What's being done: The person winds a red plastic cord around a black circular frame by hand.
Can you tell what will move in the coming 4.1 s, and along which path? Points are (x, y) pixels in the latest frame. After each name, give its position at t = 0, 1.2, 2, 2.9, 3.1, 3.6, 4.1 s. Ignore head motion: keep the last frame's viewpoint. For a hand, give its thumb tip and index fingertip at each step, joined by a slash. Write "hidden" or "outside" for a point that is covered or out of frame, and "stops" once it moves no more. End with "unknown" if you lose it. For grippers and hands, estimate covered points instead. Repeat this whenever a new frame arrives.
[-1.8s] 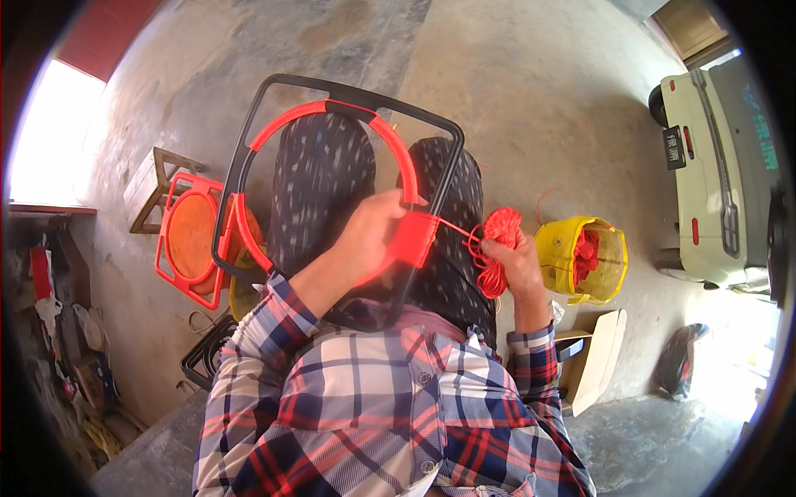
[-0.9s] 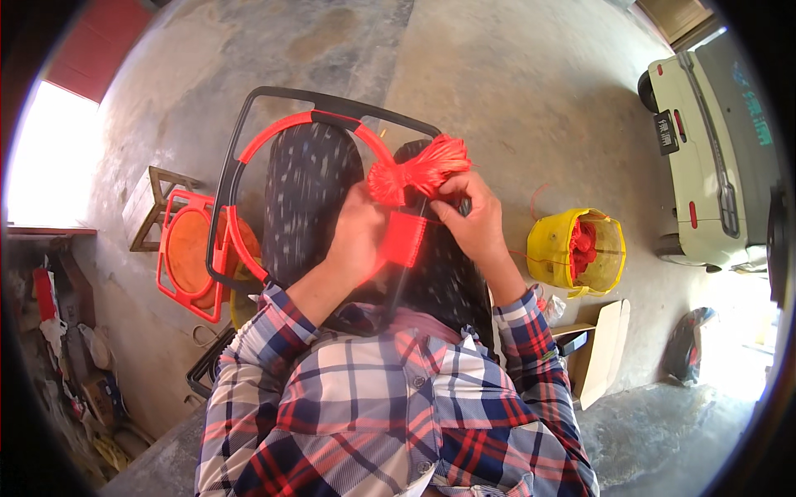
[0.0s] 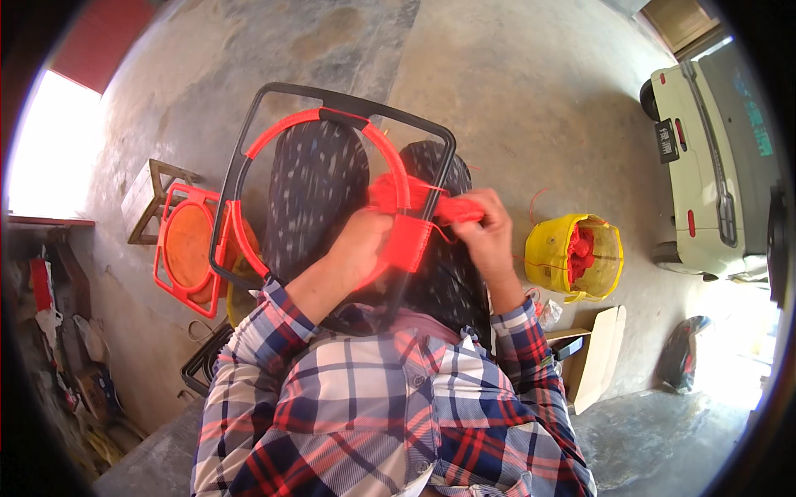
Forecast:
bundle of red plastic cord: (423, 201) (600, 255) (429, 241) (590, 227) (523, 231) (519, 248) (505, 266)
left hand: (398, 223)/(408, 209) (394, 203)/(411, 205) (374, 194)/(392, 193) (376, 179)/(402, 176) (378, 183)/(404, 176) (382, 199)/(407, 197) (396, 212)/(415, 208)
right hand: (455, 223)/(457, 203) (619, 226)/(614, 212) (467, 206)/(490, 161) (611, 224)/(602, 213) (518, 221)/(517, 198) (520, 226)/(521, 219) (499, 253)/(501, 252)

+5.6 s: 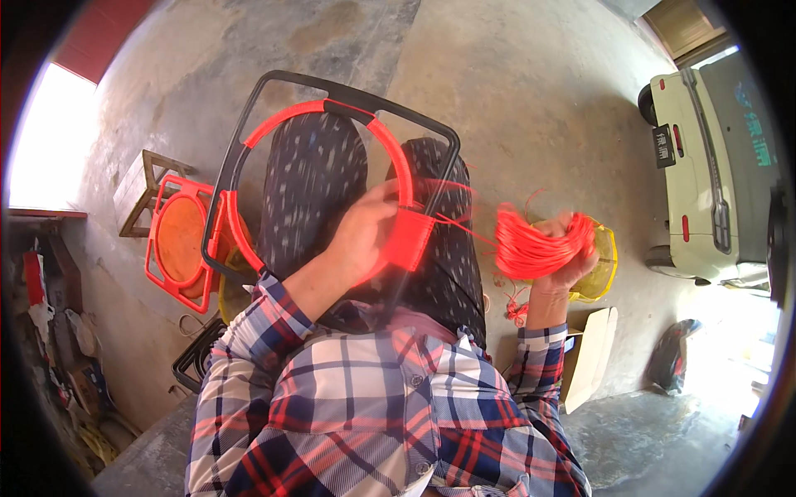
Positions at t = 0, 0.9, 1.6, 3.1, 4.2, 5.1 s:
bundle of red plastic cord: (542, 245) (461, 291) (451, 225) (492, 217) (468, 238) (465, 238)
left hand: (393, 205)/(410, 190) (417, 225)/(406, 196) (396, 201)/(416, 199) (404, 214)/(423, 207) (396, 221)/(420, 212) (398, 221)/(418, 216)
right hand: (596, 251)/(576, 230) (465, 290)/(445, 256) (444, 230)/(438, 206) (536, 192)/(503, 193) (450, 228)/(452, 229) (447, 227)/(449, 229)

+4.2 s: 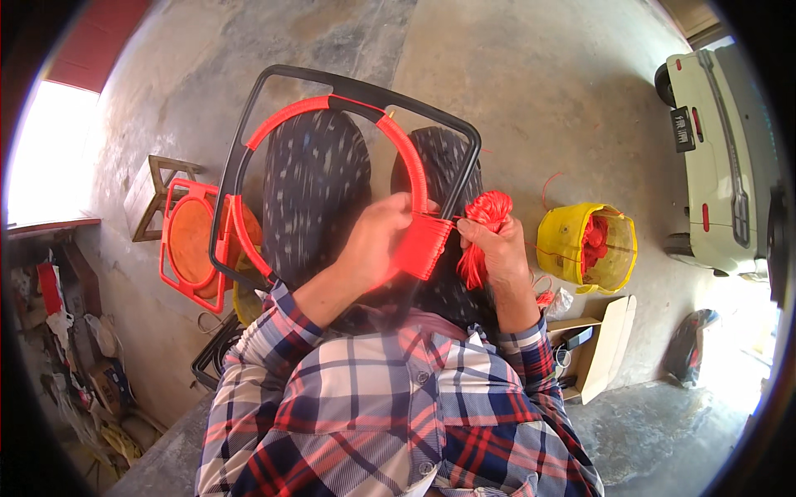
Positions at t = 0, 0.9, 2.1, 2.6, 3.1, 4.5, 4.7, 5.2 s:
bundle of red plastic cord: (481, 234) (479, 234) (508, 255) (580, 235) (368, 158) (522, 247) (565, 248) (493, 271)
left hand: (405, 218)/(431, 207) (407, 218)/(429, 212) (408, 212)/(430, 208) (396, 195)/(419, 187) (392, 206)/(397, 181) (416, 215)/(421, 207) (416, 212)/(421, 196) (392, 179)/(430, 188)
right hand: (462, 223)/(465, 224) (460, 222)/(462, 224) (495, 241)/(499, 245) (595, 222)/(598, 214) (454, 205)/(465, 189) (513, 227)/(518, 217) (568, 222)/(567, 215) (495, 279)/(490, 239)

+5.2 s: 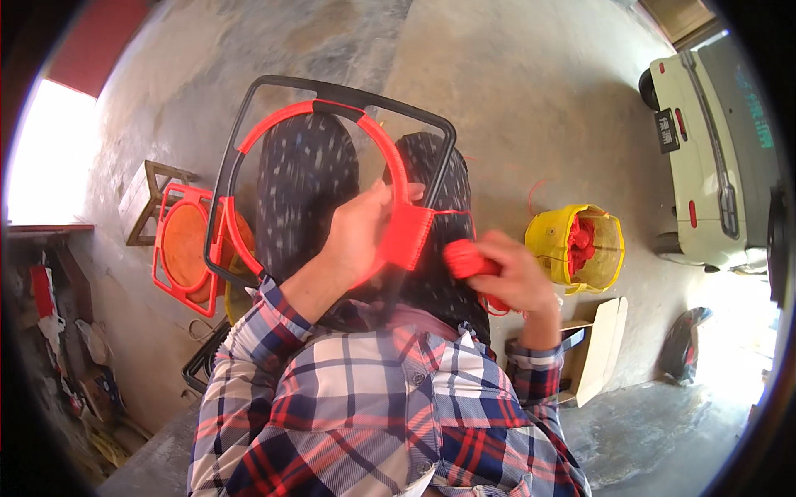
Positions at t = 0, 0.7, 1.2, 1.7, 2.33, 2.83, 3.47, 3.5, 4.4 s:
bundle of red plastic cord: (479, 270) (392, 196) (486, 225) (570, 229) (480, 243) (473, 258) (560, 256) (558, 253) (386, 201)
left hand: (378, 179)/(415, 188) (405, 233)/(398, 188) (374, 193)/(384, 180) (375, 186)/(398, 181) (385, 206)/(410, 199) (390, 204)/(411, 204) (375, 206)/(403, 204) (376, 208)/(405, 206) (367, 206)/(374, 175)
right hand: (480, 277)/(474, 239) (403, 222)/(404, 182) (520, 244)/(525, 223) (607, 221)/(592, 214) (469, 220)/(471, 226) (462, 239)/(463, 245) (578, 236)/(572, 236) (579, 233)/(573, 234) (396, 201)/(391, 168)

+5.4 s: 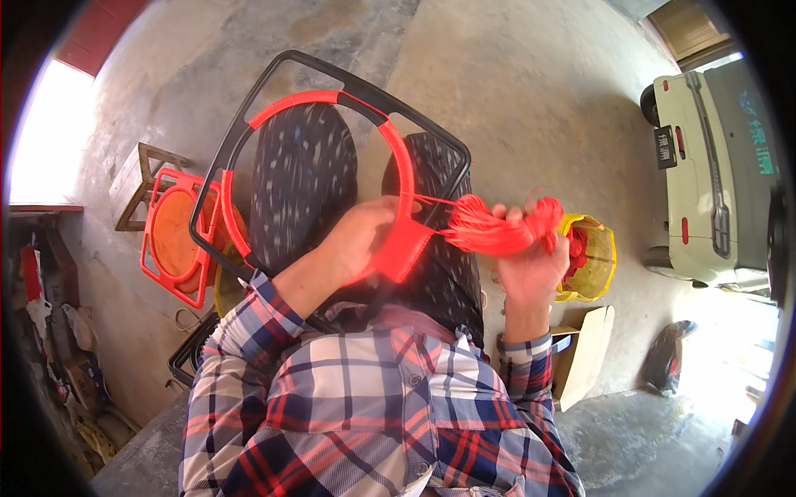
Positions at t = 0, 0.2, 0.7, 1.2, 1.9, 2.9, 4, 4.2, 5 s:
black frame with red-wrapped ring: (321, 188) (317, 189) (312, 190) (312, 190) (317, 188) (304, 184) (290, 191) (286, 192) (305, 186)
bundle of red plastic cord: (504, 229) (547, 295) (459, 246) (466, 251) (468, 258) (460, 277) (572, 284) (528, 318) (424, 176)
left hand: (394, 218)/(417, 209) (391, 214)/(414, 206) (385, 192)/(404, 202) (386, 212)/(404, 209) (388, 219)/(410, 203) (405, 191)/(412, 208) (388, 189)/(397, 194) (383, 179)/(396, 183) (386, 191)/(384, 136)
right hand: (562, 224)/(536, 212) (627, 271)/(595, 248) (440, 229)/(449, 217) (453, 238)/(462, 228) (454, 246)/(463, 231) (460, 288)/(457, 250) (598, 268)/(587, 274) (529, 294)/(522, 300) (414, 161)/(414, 145)

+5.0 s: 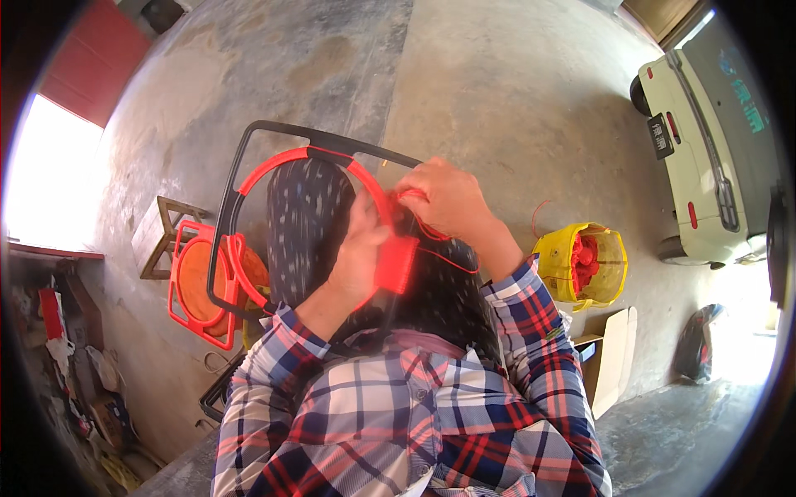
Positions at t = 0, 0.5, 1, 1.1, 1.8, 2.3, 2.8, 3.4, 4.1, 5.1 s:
bundle of red plastic cord: (420, 211) (415, 192) (608, 357) (618, 385) (436, 221) (451, 181) (544, 311) (472, 230) (416, 194) (595, 287)
left hand: (385, 231)/(379, 179) (388, 214)/(413, 217) (406, 230)/(412, 235) (404, 226)/(410, 233) (419, 242)/(416, 250) (423, 239)/(422, 246) (401, 223)/(406, 233) (386, 225)/(380, 189) (388, 207)/(413, 206) (414, 216)/(415, 224)
right hand: (410, 199)/(408, 184) (434, 232)/(441, 211) (642, 341)/(616, 323) (649, 379)/(625, 358) (438, 210)/(466, 156) (466, 180)/(483, 157) (559, 287)/(546, 292) (472, 212)/(465, 178) (428, 235)/(439, 210) (628, 265)/(608, 265)

